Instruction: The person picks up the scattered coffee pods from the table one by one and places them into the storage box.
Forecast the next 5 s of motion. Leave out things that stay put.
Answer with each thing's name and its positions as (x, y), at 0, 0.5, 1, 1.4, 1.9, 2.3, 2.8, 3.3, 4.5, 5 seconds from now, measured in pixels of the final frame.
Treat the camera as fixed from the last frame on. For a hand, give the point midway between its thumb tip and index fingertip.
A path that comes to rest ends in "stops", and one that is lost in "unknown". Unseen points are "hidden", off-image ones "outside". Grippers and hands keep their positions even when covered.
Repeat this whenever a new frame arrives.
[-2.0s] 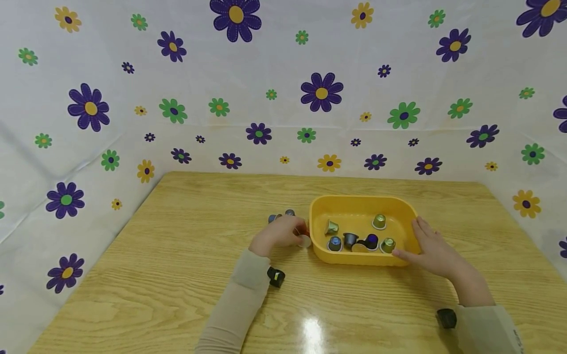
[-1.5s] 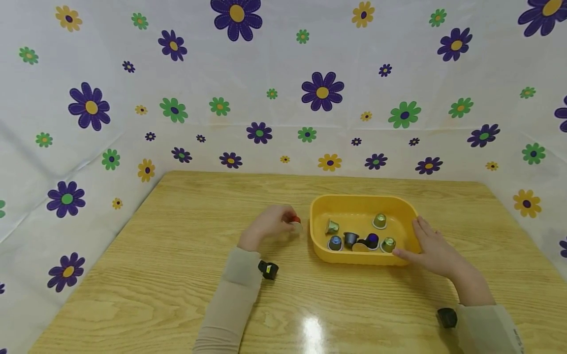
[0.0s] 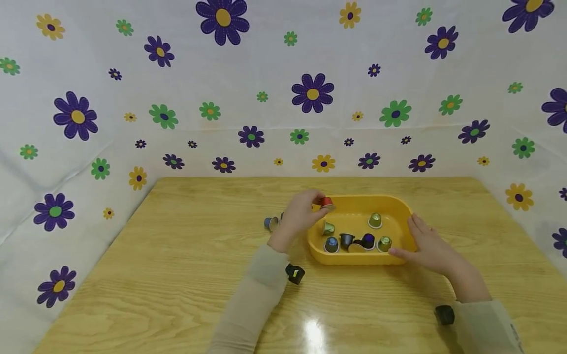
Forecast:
red coffee pod: (327, 203) (343, 213) (342, 220) (341, 223) (342, 227) stops
left hand: (318, 204) (333, 213) (330, 221) (329, 223) (329, 226) (332, 219) (305, 202) (266, 206) (263, 224) (266, 229)

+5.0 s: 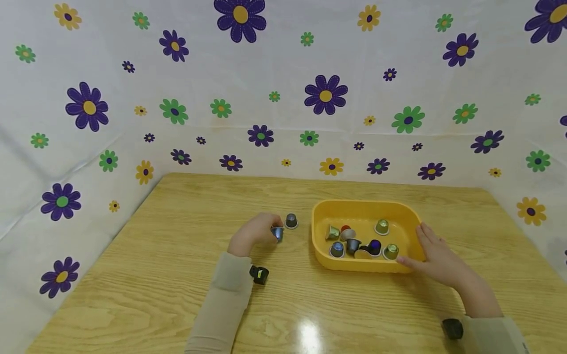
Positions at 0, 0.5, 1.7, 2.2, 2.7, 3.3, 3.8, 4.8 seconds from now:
light blue coffee pod: (277, 234) (278, 234) (283, 204) (284, 200) (295, 205) (323, 210) (352, 217) (375, 226)
left hand: (272, 230) (272, 233) (277, 205) (279, 201) (289, 206) (314, 212) (341, 218) (360, 225)

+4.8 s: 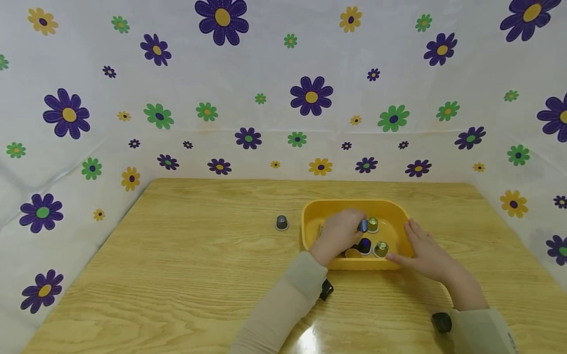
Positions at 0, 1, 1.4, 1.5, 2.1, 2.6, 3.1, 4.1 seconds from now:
light blue coffee pod: (363, 225) (358, 234) (356, 237) stops
left hand: (349, 224) (345, 233) (341, 233) (341, 233) (341, 234) (342, 234) (348, 219) (293, 194)

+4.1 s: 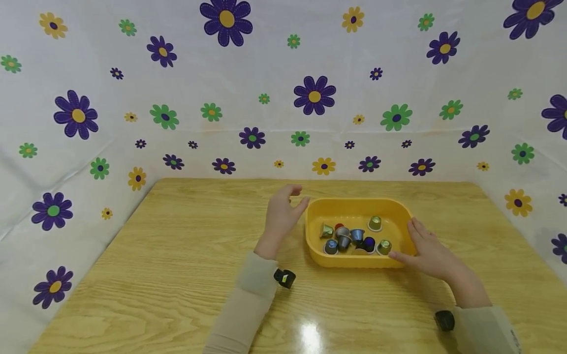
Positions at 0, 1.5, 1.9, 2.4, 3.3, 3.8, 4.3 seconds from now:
dark gray-blue coffee pod: (285, 221) (285, 221) (285, 219) (285, 227) (286, 218) (295, 204) (317, 194)
left hand: (297, 193) (281, 209) (282, 215) (280, 221) (282, 214) (291, 201) (312, 192)

